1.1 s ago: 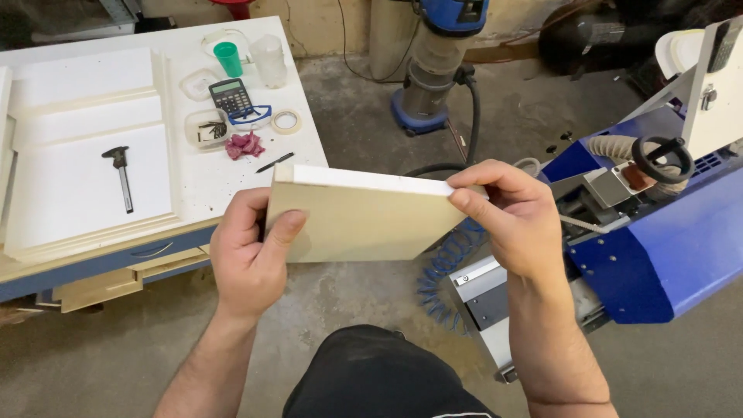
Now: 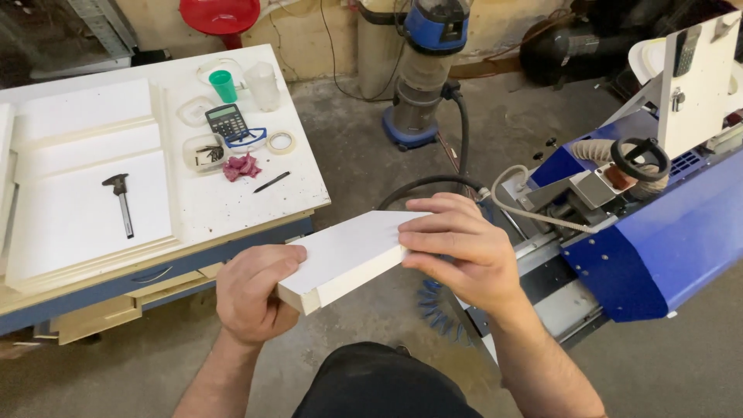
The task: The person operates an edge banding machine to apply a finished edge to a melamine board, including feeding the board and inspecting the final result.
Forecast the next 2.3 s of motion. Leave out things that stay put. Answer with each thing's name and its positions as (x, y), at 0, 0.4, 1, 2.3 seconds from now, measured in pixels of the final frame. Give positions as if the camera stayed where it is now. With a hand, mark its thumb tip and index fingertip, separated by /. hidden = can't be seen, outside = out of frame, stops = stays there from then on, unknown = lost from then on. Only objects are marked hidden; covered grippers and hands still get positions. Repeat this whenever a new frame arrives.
white melamine board: (351, 253) (357, 261) (330, 263) (448, 85)
left hand: (306, 284)/(292, 263) (317, 293)/(314, 267) (262, 247)/(264, 243) (429, 78)/(436, 91)
right hand: (401, 263)/(401, 241) (369, 299)/(364, 275) (430, 237)/(422, 223) (490, 46)/(496, 34)

